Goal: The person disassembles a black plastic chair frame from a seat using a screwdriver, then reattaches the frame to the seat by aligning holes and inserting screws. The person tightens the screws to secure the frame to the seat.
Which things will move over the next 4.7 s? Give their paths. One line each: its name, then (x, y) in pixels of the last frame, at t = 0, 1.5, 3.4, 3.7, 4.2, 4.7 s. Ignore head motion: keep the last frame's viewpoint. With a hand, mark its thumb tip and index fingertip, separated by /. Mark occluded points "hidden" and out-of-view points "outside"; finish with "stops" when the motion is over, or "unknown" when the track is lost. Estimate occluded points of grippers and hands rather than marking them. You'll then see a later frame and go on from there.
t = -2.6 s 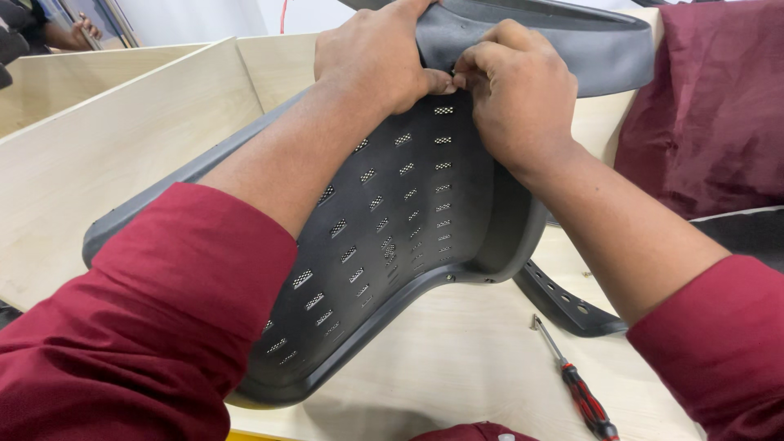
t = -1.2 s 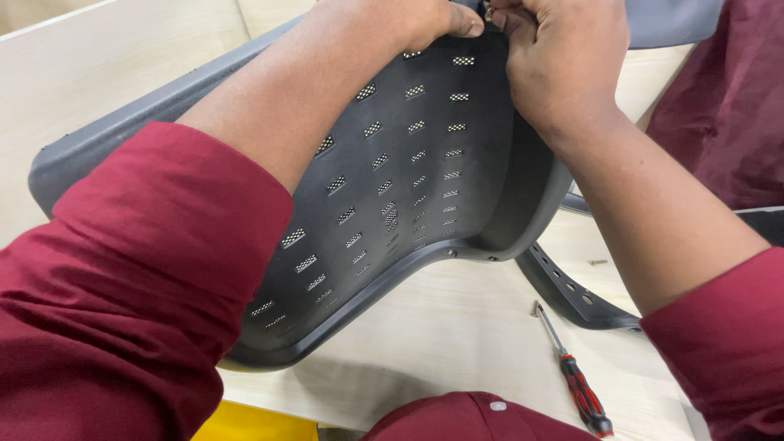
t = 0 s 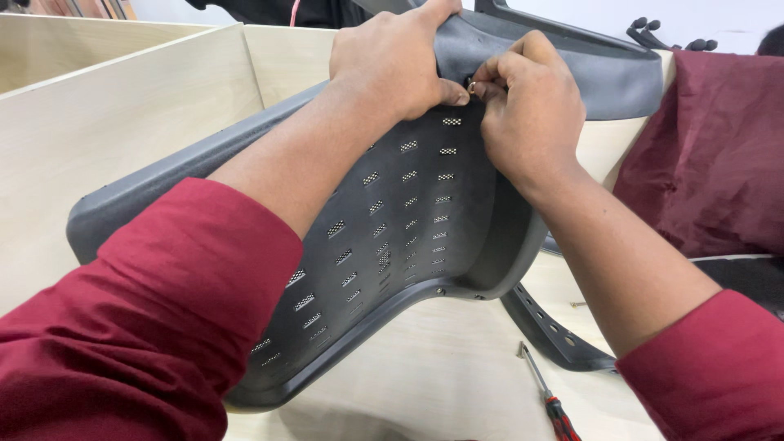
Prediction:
black perforated chair shell: (361, 233) (366, 229) (371, 227) (375, 225) (370, 230) (370, 233)
black plastic armrest frame: (557, 55) (562, 50) (556, 103) (558, 88) (550, 64) (553, 61)
red and black screwdriver: (554, 407) (554, 407) (553, 404) (524, 328) (532, 207) (523, 201)
left hand: (460, 104)/(449, 9) (467, 99)/(454, 8) (459, 94)/(424, 97) (465, 92)/(415, 96) (466, 98)/(441, 12) (470, 97)/(452, 2)
right hand: (484, 85)/(482, 83) (488, 82)/(483, 82) (540, 388)/(547, 390) (532, 311)/(512, 303) (504, 226)/(526, 151) (500, 199)/(518, 170)

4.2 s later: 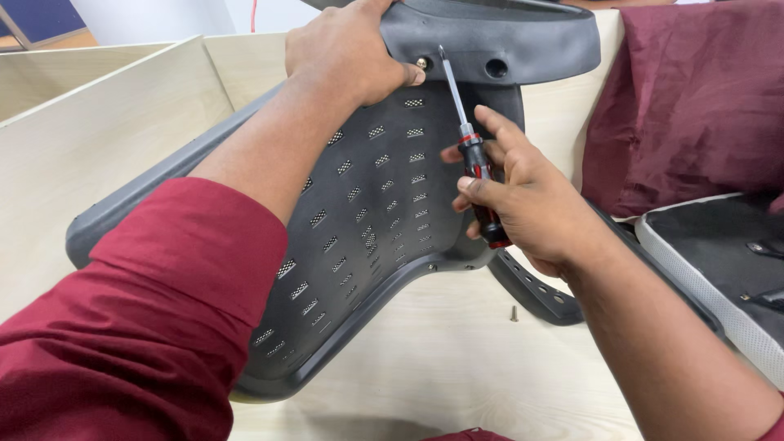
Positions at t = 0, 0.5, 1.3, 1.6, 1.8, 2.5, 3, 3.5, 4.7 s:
black plastic armrest frame: (490, 40) (491, 38) (489, 40) (489, 39) (488, 41) (485, 40) (484, 45) (489, 48) (489, 57)
red and black screwdriver: (472, 149) (463, 143) (480, 125) (482, 126) (471, 130) (466, 129) (466, 127) (471, 119) (453, 134)
left hand: (420, 80)/(387, 4) (422, 78)/outside (420, 81)/outside (420, 82)/outside (420, 82)/outside (419, 80)/outside (419, 84)/(396, 10) (421, 85)/(391, 26) (424, 89)/(387, 51)
right hand: (465, 188)/(477, 120) (458, 164)/(472, 137) (515, 126)/(492, 124) (502, 161)/(505, 128) (490, 147)/(480, 140) (491, 138)/(475, 166) (486, 153)/(497, 143) (525, 116)/(510, 137) (477, 150)/(477, 174)

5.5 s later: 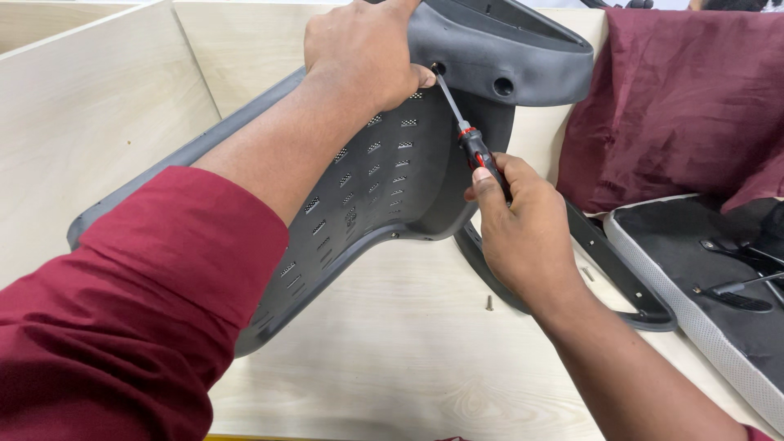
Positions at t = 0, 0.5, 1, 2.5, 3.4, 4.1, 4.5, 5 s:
black perforated chair shell: (337, 196) (333, 195) (329, 195) (324, 188) (317, 181) (319, 185) (310, 189) (311, 203)
black plastic armrest frame: (497, 56) (495, 53) (496, 49) (488, 53) (479, 58) (477, 54) (473, 55) (474, 38)
red and black screwdriver: (473, 145) (478, 131) (474, 139) (457, 139) (459, 131) (545, 118) (547, 107) (562, 84)
small brass screw: (435, 69) hidden hidden hidden hidden hidden (408, 64) (403, 54)
left hand: (428, 80)/(409, 13) (427, 80)/outside (420, 76)/outside (419, 73)/(362, 42) (408, 72)/(352, 66) (405, 74)/(346, 71) (397, 77)/(337, 55) (392, 73)/(321, 45)
right hand: (482, 170)/(480, 168) (502, 143)/(470, 143) (482, 176)/(494, 166) (454, 168)/(463, 147) (488, 145)/(465, 151) (498, 113)/(506, 115) (494, 101)/(511, 84) (502, 85)/(523, 60)

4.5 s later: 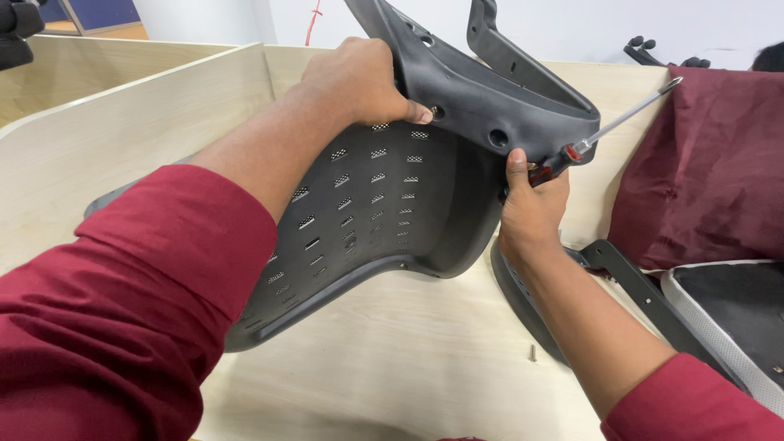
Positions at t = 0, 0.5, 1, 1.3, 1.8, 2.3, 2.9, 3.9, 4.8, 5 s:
black perforated chair shell: (337, 214) (336, 227) (334, 229) (334, 227) (335, 225) (337, 233) (338, 232) (328, 225) (332, 227) (335, 227)
red and black screwdriver: (566, 157) (580, 137) (570, 145) (529, 187) (508, 182) (578, 150) (584, 163) (574, 173) (594, 188) (597, 183)
left hand: (424, 122)/(374, 101) (419, 119)/(360, 92) (423, 120)/(418, 25) (423, 117)/(411, 34) (427, 117)/(411, 40) (425, 122)/(406, 46) (429, 130)/(410, 56) (422, 134)/(396, 78) (420, 135)/(398, 71) (423, 135)/(393, 80)
right hand: (513, 149)/(532, 134) (521, 135)/(544, 114) (519, 139)/(536, 127) (482, 188)/(502, 187) (472, 197)/(487, 207) (540, 148)/(532, 154) (549, 148)/(540, 142) (536, 154)/(539, 164) (563, 167)/(559, 178) (568, 166)/(555, 174)

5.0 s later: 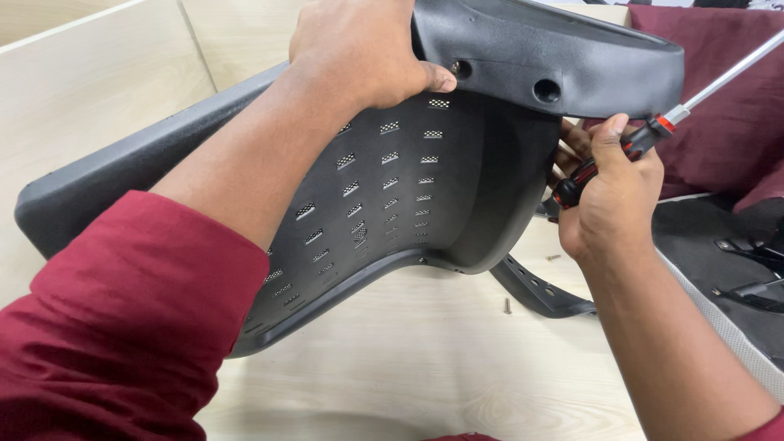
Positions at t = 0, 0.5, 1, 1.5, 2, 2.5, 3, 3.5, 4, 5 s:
black perforated chair shell: (345, 203) (346, 204) (349, 205) (344, 202) (341, 198) (330, 190) (341, 196) (339, 195) (334, 191) (330, 187)
red and black screwdriver: (652, 132) (651, 129) (663, 139) (493, 175) (496, 154) (489, 134) (499, 155) (501, 163) (499, 156) (488, 151)
left hand: (449, 85)/(406, 14) (455, 82)/(401, 38) (454, 84)/(400, 41) (453, 74)/(397, 49) (446, 77)/(397, 44) (438, 62)/(411, 54) (451, 77)/(403, 49) (447, 88)/outside (443, 88)/outside (437, 84)/outside
right hand: (619, 114)/(597, 124) (621, 108)/(601, 114) (622, 120)/(611, 136) (483, 198)/(481, 186) (497, 177)/(490, 158) (533, 160)/(491, 144) (515, 182)/(516, 161) (494, 206)/(520, 172) (494, 180)/(507, 162) (513, 170)/(493, 174)

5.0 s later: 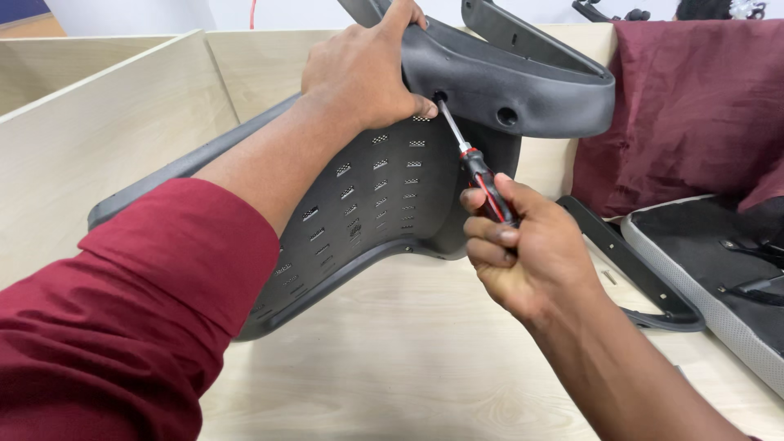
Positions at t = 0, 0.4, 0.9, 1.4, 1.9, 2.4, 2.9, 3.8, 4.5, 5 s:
black perforated chair shell: (341, 206) (340, 203) (335, 205) (334, 206) (334, 204) (332, 202) (331, 201) (328, 196) stops
black plastic armrest frame: (502, 86) (499, 80) (494, 83) (493, 81) (493, 82) (486, 80) (488, 78) (482, 76) stops
red and black screwdriver: (477, 168) (468, 172) (467, 171) (469, 174) (465, 173) (467, 160) (464, 169) (457, 169) (456, 155) (450, 168)
left hand: (430, 115)/(414, 23) (428, 114)/(408, 22) (425, 116)/(404, 23) (425, 115)/(403, 21) (393, 99)/(400, 19) (389, 97)/(396, 18) (381, 89)/(398, 18) (382, 91)/(394, 14) (393, 95)/(396, 15) (391, 97)/(397, 18)
right hand: (499, 183)/(482, 188) (472, 200)/(476, 195) (492, 177)/(469, 185) (471, 203)/(475, 210) (468, 203)/(475, 194) (483, 170)/(465, 170) (462, 189)/(463, 207) (460, 186)/(454, 187) (476, 160)/(445, 166) (450, 189)/(446, 199)

